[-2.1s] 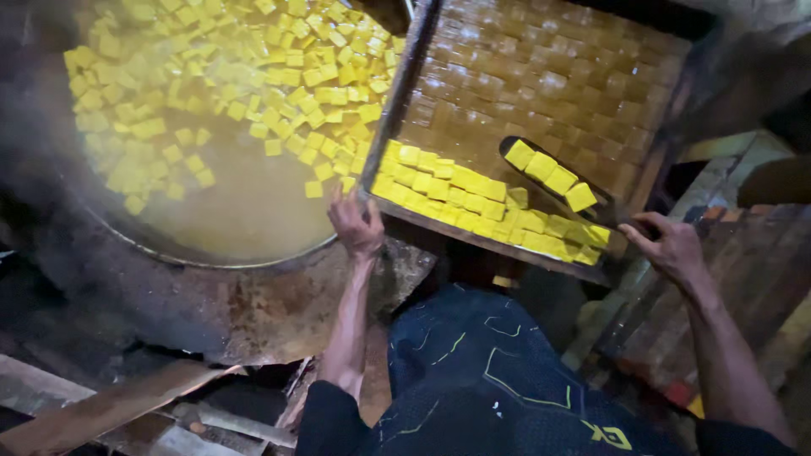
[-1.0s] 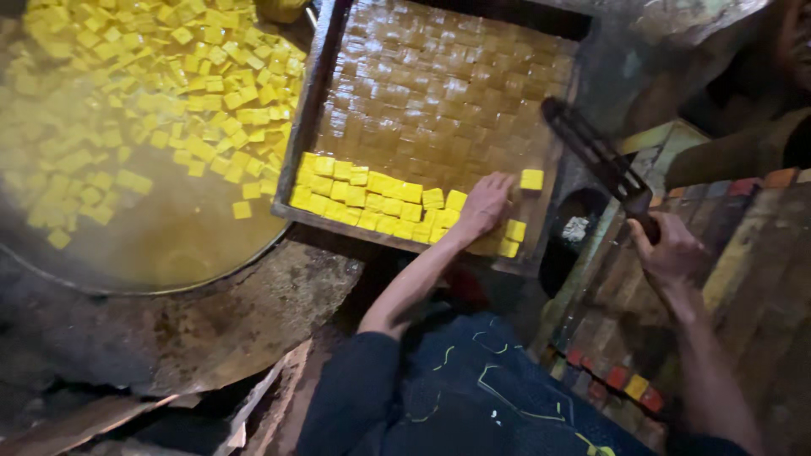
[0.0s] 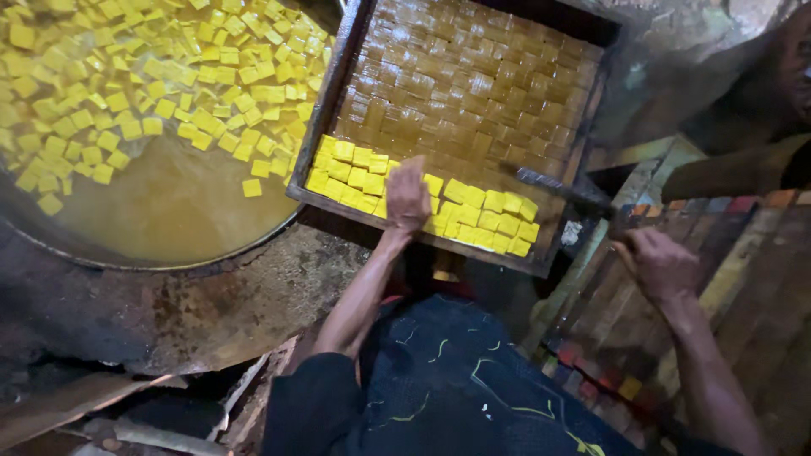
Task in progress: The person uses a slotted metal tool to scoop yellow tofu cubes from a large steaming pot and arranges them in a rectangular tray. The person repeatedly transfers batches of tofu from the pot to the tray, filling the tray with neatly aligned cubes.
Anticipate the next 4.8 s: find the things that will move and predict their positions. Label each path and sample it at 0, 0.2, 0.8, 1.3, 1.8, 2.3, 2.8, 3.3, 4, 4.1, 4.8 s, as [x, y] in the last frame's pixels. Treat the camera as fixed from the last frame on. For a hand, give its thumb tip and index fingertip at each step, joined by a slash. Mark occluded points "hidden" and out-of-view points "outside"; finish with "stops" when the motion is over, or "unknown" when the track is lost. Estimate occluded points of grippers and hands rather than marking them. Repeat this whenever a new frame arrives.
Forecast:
slotted metal spatula: [580, 200] [588, 212] [354, 173] [211, 189] [168, 134] [162, 180] [166, 148] [105, 108] [420, 133] [419, 145] [429, 126]
batch of yellow tofu cubes: hidden hidden hidden hidden [145, 134] [139, 167] [139, 128] [63, 74] [388, 113] [385, 124] [346, 149]
left hand: [423, 187]/[424, 165] [398, 187]/[396, 176] [211, 261]/[187, 258] [188, 266]/[159, 267] [202, 268]/[175, 267] [199, 266]/[172, 263] [201, 267]/[173, 265] [196, 268]/[170, 269] [278, 166]/[255, 149] [286, 164]/[265, 147] [392, 159]/[375, 127]
right hand: [612, 250]/[629, 241] [628, 260]/[644, 251] [409, 222]/[408, 215] [233, 192]/[253, 201] [198, 137]/[209, 127] [198, 186]/[214, 190] [196, 163]/[213, 167] [171, 136]/[178, 140] [454, 161]/[464, 155] [453, 170]/[462, 162] [453, 171]/[462, 164]

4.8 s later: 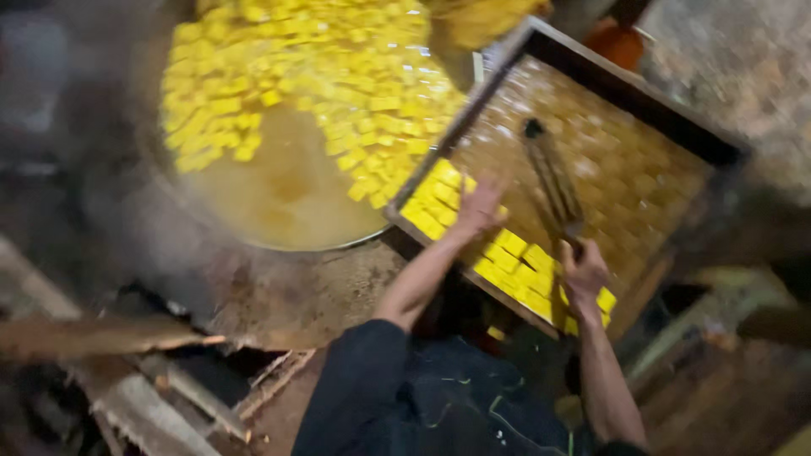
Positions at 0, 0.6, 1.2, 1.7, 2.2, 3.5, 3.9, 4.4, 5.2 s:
slotted metal spatula: [558, 196] [351, 174] [339, 141] [338, 137] [344, 152] [317, 109] [276, 95] [511, 163] [629, 259]
batch of yellow tofu cubes: [466, 187] [481, 180] [481, 180] [481, 180] [481, 180] hidden hidden hidden hidden
batch of yellow tofu cubes: hidden hidden hidden hidden hidden [286, 105] [238, 53] [473, 124] [546, 223]
left hand: [505, 212]/[503, 180] [302, 226]/[275, 214] [302, 224]/[270, 215] [303, 221]/[272, 213] [306, 223]/[272, 212] [302, 225]/[277, 214] [288, 223]/[264, 213] [341, 226]/[324, 212] [491, 218]/[485, 198]
right hand: [565, 244]/[575, 242] [385, 211]/[385, 223] [347, 162]/[352, 173] [344, 157]/[356, 169] [360, 184]/[374, 187] [332, 127]/[342, 120] [316, 123]/[322, 123] [546, 206]/[553, 201] [656, 306]/[671, 302]

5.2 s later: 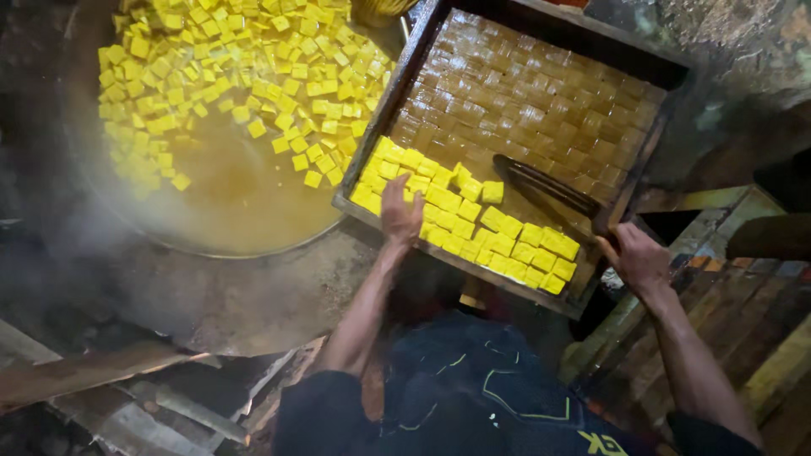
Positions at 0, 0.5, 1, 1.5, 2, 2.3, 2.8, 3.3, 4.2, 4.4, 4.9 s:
slotted metal spatula: [564, 200] [578, 206] [486, 163] [248, 183] [203, 120] [140, 126] [235, 151] [171, 143] [173, 160] [234, 151] [286, 165]
batch of yellow tofu cubes: hidden hidden hidden hidden hidden hidden hidden hidden [140, 144] [239, 145] [283, 146]
left hand: [419, 193]/[408, 175] [463, 190]/[470, 173] [287, 228]/[270, 216] [247, 229]/[220, 223] [253, 229]/[227, 224] [257, 228]/[226, 223] [252, 229]/[221, 225] [250, 232]/[220, 227] [232, 234]/[211, 226] [238, 236]/[214, 227] [273, 247]/[269, 233]
right hand: [597, 240]/[612, 233] [612, 254]/[627, 244] [510, 212]/[524, 204] [280, 196]/[295, 201] [229, 134]/[252, 136] [167, 137]/[192, 144] [261, 156]/[292, 163] [189, 144]/[203, 137] [217, 171]/[232, 173] [269, 173]/[284, 170] [301, 185]/[316, 189]

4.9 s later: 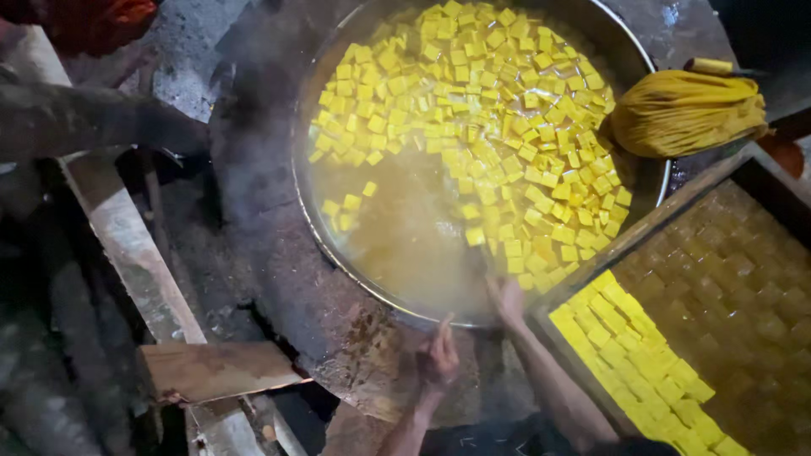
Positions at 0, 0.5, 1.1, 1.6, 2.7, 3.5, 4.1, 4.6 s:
slotted metal spatula: [476, 247] [463, 195] outside outside outside [454, 236] [582, 264] outside
batch of yellow tofu cubes: [471, 222] [450, 156] [747, 394] outside outside hidden hidden hidden
single yellow tofu cube: hidden hidden hidden hidden hidden hidden [569, 219] outside
left hand: [448, 333]/[448, 315] [459, 333]/[460, 316] [590, 373]/[595, 360] [685, 423]/[693, 410] [636, 426]/[661, 412] [456, 328]/[443, 309] [461, 332]/[452, 319] [692, 427]/[705, 412]
right hand: [484, 275]/[490, 282] [480, 237]/[483, 239] outside outside outside [465, 254]/[471, 267] [614, 340]/[612, 336] outside

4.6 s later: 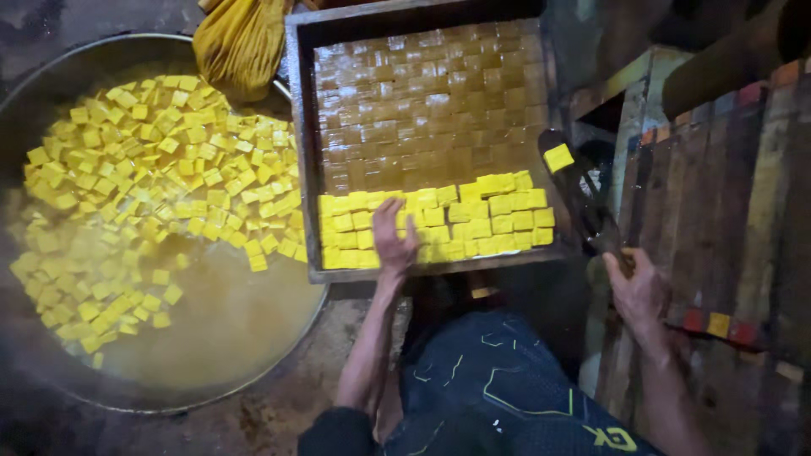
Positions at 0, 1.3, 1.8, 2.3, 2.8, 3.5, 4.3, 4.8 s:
slotted metal spatula: [583, 203] [571, 150] [559, 236] [544, 268] [401, 155] [264, 278] [201, 267] [180, 251]
wooden tray with woven bottom: [428, 137] [428, 137] [411, 141] [436, 128] [441, 122] stops
batch of yellow tofu cubes: hidden hidden hidden hidden hidden hidden [196, 238] [175, 219]
left hand: [409, 216]/[400, 201] [434, 193]/[416, 169] [298, 225]/[285, 235] [286, 177]/[275, 185] [269, 332]/[240, 341] [298, 384]/[251, 404] [298, 386]/[249, 399] [304, 381]/[254, 394]
right hand: [606, 256]/[622, 251] [563, 203]/[568, 201] [550, 191]/[542, 196] [535, 223]/[528, 250] [438, 225]/[440, 227] [279, 281]/[309, 287] [222, 271]/[241, 280] [218, 267]/[229, 272]

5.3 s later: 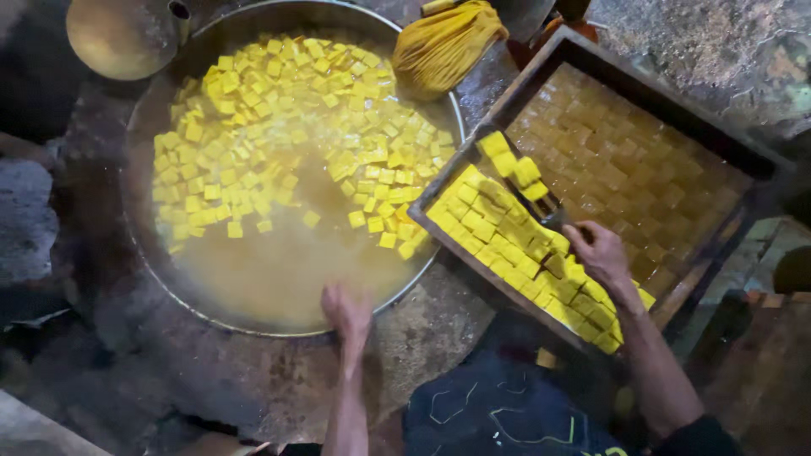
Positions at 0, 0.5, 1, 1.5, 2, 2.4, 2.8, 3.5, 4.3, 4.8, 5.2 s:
slotted metal spatula: [532, 196] [558, 201] [540, 212] [338, 244] [330, 204] [297, 227] [261, 196] [288, 227] [440, 207] [590, 247] [635, 245]
wooden tray with woven bottom: [596, 203] [596, 203] [603, 199] [573, 187] stops
batch of yellow tofu cubes: [513, 165] [493, 176] stops
batch of yellow tofu cubes: hidden hidden hidden hidden hidden hidden hidden [277, 219] [425, 195] [564, 220] [552, 234]
left hand: [368, 288]/[342, 276] [478, 192]/[478, 166] [457, 219]/[468, 198] [326, 354]/[274, 350] [331, 354]/[278, 353] [334, 353]/[280, 350] [332, 354]/[275, 351] [330, 351]/[275, 349] [341, 332]/[299, 327] [462, 243]/[448, 223] [509, 215]/[515, 196]
right hand: [567, 230]/[570, 231] [581, 247]/[596, 247] [569, 254]/[579, 246] [379, 260]/[391, 269] [353, 223]/[366, 216] [310, 240]/[314, 248] [278, 212]/[288, 224] [314, 234]/[337, 236] [485, 235]/[489, 228] [629, 272]/[642, 265] [667, 291]/[684, 293]

